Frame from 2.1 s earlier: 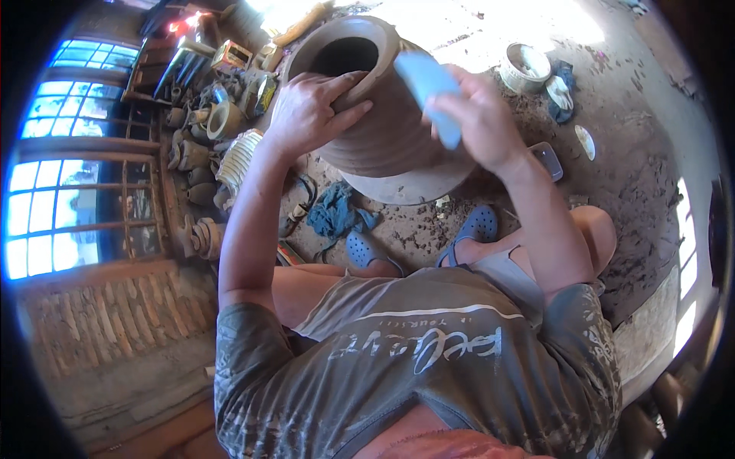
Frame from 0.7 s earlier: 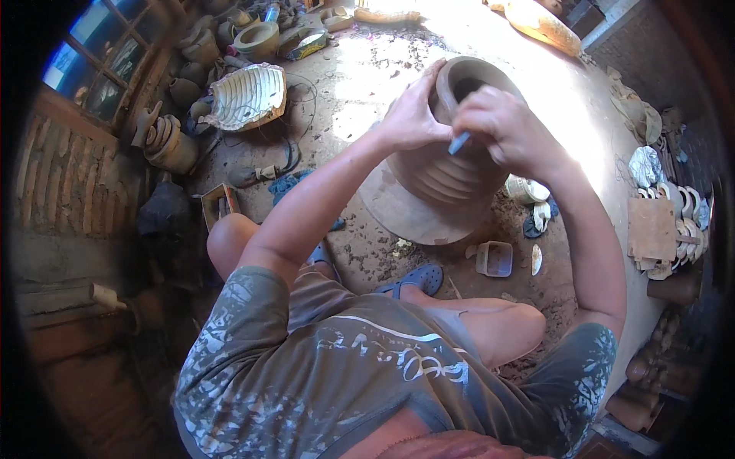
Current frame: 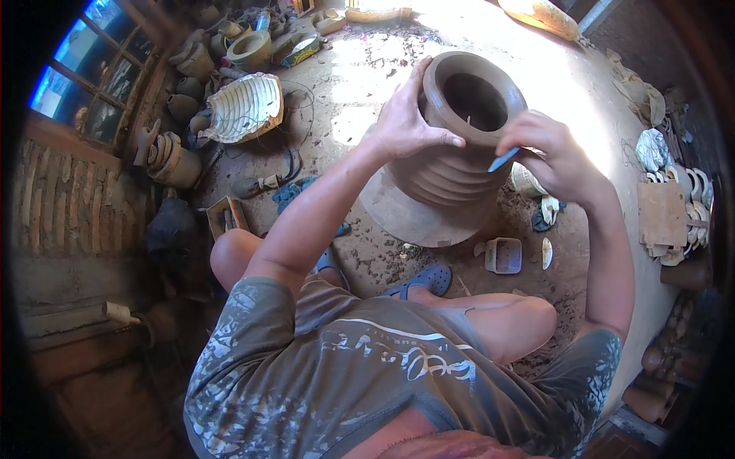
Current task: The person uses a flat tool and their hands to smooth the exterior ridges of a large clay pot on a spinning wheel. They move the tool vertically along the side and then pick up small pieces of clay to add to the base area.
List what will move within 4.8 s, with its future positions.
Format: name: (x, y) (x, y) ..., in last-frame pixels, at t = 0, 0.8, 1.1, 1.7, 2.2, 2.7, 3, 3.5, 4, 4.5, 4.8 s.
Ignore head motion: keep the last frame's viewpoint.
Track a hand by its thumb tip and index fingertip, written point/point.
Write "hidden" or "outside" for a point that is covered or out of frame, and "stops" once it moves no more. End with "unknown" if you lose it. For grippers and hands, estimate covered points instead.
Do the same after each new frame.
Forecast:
flat blue scraper tool: (504, 158) (524, 120) (482, 155) (476, 163) (487, 227) (482, 165) (472, 167) (481, 194) (464, 176) (465, 180) (464, 190)
large ridged clay pot: (457, 132) (461, 143) (457, 133) (475, 145) (513, 175) (454, 144) (451, 141) (447, 142) stops
left hand: (461, 147)/(422, 59) (472, 154)/(459, 129) (479, 154)/(467, 133) (465, 170)/(483, 120) (503, 219)/(522, 153) (452, 165)/(469, 120) (443, 166)/(462, 122) (482, 79)/(457, 43) (470, 94)/(452, 48) (471, 94)/(456, 51) (471, 97)/(456, 54)
right hand: (516, 145)/(504, 147) (525, 129)/(526, 119) (493, 161)/(491, 151) (487, 169)/(493, 161) (480, 230)/(483, 222) (491, 180)/(487, 164) (486, 176)/(477, 164) (491, 207)/(486, 191) (476, 186)/(468, 171) (476, 191)/(468, 176) (473, 201)/(465, 187)

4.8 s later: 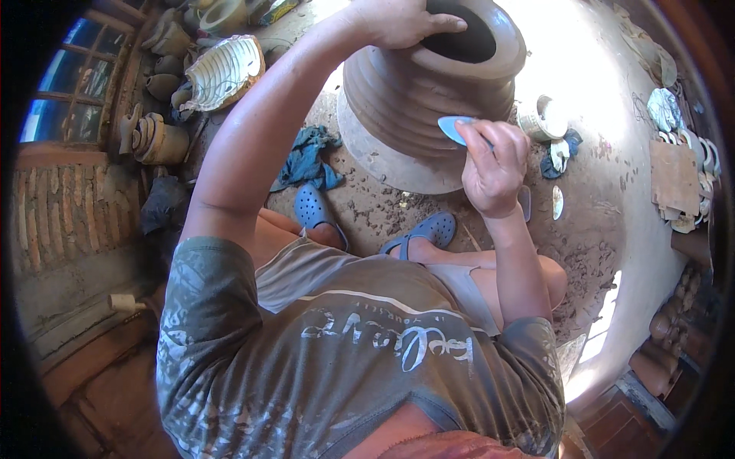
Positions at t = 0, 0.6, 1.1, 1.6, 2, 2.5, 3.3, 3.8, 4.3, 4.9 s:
flat blue scraper tool: (458, 130) (456, 131) (475, 135) (470, 129) (466, 131) (440, 192) (468, 142) (461, 176) (468, 166) (466, 156)
left hand: (458, 23)/outside (458, 24)/outside (457, 24)/outside (457, 23)/outside (458, 24)/outside (454, 205)/(452, 168) (363, 201)/(358, 157) (360, 208)/(358, 163) (363, 191)/(354, 153) (361, 196)/(353, 156)
right hand: (470, 142)/(458, 126) (470, 141)/(459, 124) (484, 141)/(479, 129) (479, 137)/(472, 123) (478, 139)/(468, 125) (456, 196)/(453, 184) (470, 158)/(460, 142) (475, 176)/(467, 167) (476, 176)/(470, 161) (469, 171)/(460, 159)

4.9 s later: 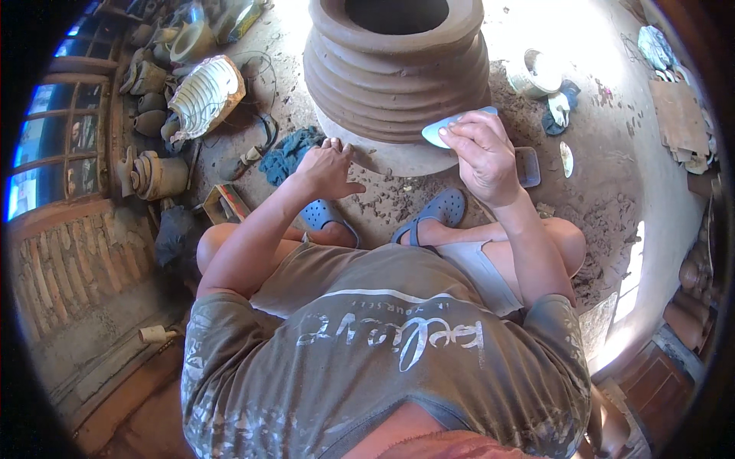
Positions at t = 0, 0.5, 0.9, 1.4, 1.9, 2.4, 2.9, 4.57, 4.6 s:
flat blue scraper tool: (451, 129) (450, 169) (448, 177) (475, 161) (390, 223) (583, 231) hidden hidden hidden
large ridged clay pot: (397, 64) (394, 62) (387, 59) (388, 57) (380, 55) (392, 51) (395, 54) stops
round pottery wheel: (393, 138) (395, 136) (404, 135) (405, 135) (407, 135) (412, 133) (417, 135) (384, 133) (384, 133)
left hand: (359, 189)/(343, 150) (367, 202)/(349, 156) (367, 206)/(356, 160) (364, 189)/(347, 159) (354, 189)/(348, 146) (317, 101)/(269, 44) (365, 98)/(327, 25) (436, 116)/(332, 41) (437, 113)/(332, 41)
right hand: (458, 144)/(445, 134) (450, 154)/(469, 102) (439, 177)/(439, 134) (475, 147)/(476, 105) (402, 215)/(380, 184) (586, 223)/(588, 222) (549, 239)/(547, 234) (449, 114)/(427, 93) (451, 107)/(427, 85)

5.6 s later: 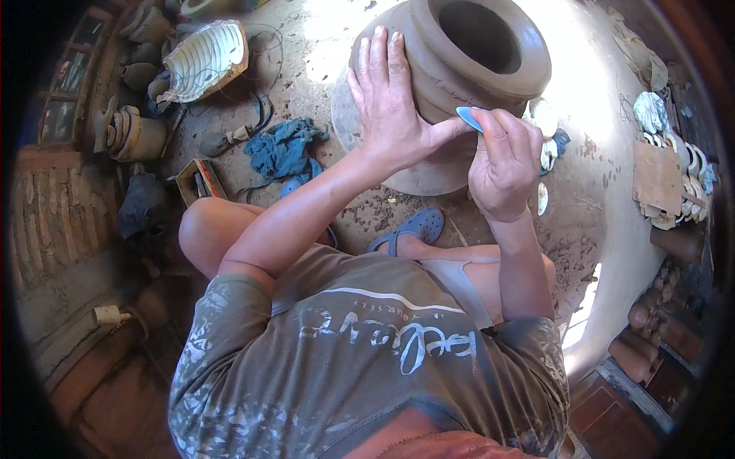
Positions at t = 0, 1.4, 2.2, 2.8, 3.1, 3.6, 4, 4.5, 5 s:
flat blue scraper tool: (471, 118) (468, 117) (477, 151) (469, 159) (503, 192) (454, 278) (437, 303) stops
right hand: (483, 131)/(475, 109) (480, 133)/(471, 110) (473, 153)/(462, 129) (469, 169)/(460, 148) (514, 198)/(506, 187) (462, 288)/(459, 283) (506, 299)/(502, 306) (497, 295)/(499, 298) (530, 311)/(529, 314)

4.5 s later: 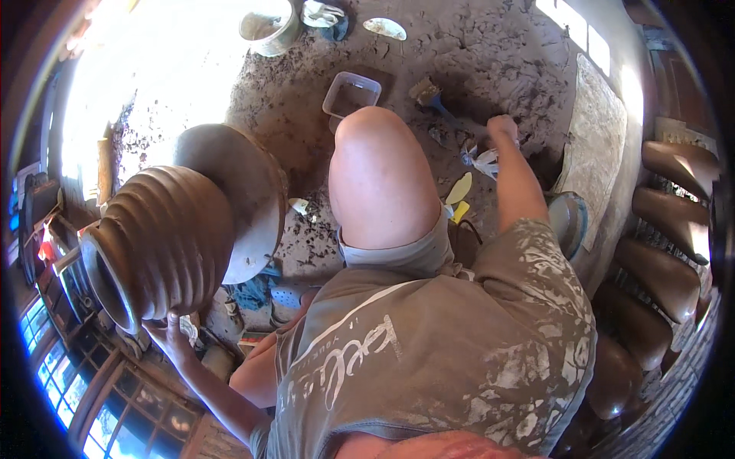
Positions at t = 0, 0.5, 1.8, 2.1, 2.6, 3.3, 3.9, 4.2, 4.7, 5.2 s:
large ridged clay pot: (157, 247) (157, 247) (157, 247) (157, 247) (157, 247) (157, 247) (157, 247) (157, 247) (173, 244) (172, 249)
small lump of clay: hidden (522, 90) (275, 285) (272, 301) (276, 299) (286, 300) (273, 296) (123, 332) (113, 261) (118, 272)
left hand: (171, 311)/(138, 302) (171, 317)/(145, 306) (274, 292)/(290, 281) (277, 309)/(279, 292) (278, 302)/(283, 291) (297, 294)/(315, 305) (266, 293)/(282, 284) (131, 333)/(120, 323) (115, 265)/(116, 268) (120, 273)/(112, 269)
right hand: (487, 127)/(495, 124) (530, 97)/(535, 98) (286, 292)/(273, 275) (281, 305)/(263, 290) (293, 311)/(266, 297) (305, 312)/(287, 303) (281, 289)/(271, 286) (249, 248)/(235, 240) (227, 262)/(224, 259) (221, 263)/(227, 254)

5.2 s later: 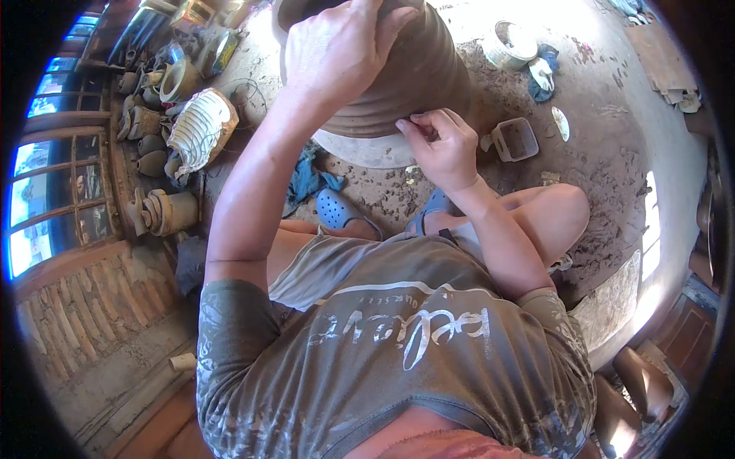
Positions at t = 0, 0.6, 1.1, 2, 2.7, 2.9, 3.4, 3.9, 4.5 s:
large ridged clay pot: (381, 67) (367, 63) (379, 62) (384, 61) (377, 65) (375, 64) (377, 64) (391, 72) (381, 70)
small lump of clay: (396, 8) (351, 16) (385, 4) hidden hidden hidden hidden hidden hidden
left hand: (410, 11)/outside (367, 18)/outside (396, 5)/outside outside outside outside outside/(368, 2) outside outside
right hand: (403, 123)/(418, 124) (446, 88)/(457, 87) (449, 93)/(448, 64) (436, 128)/(435, 125) (420, 121)/(425, 115) (410, 119)/(426, 118) (464, 68)/(463, 62) (403, 144)/(420, 108) (411, 150)/(404, 143)

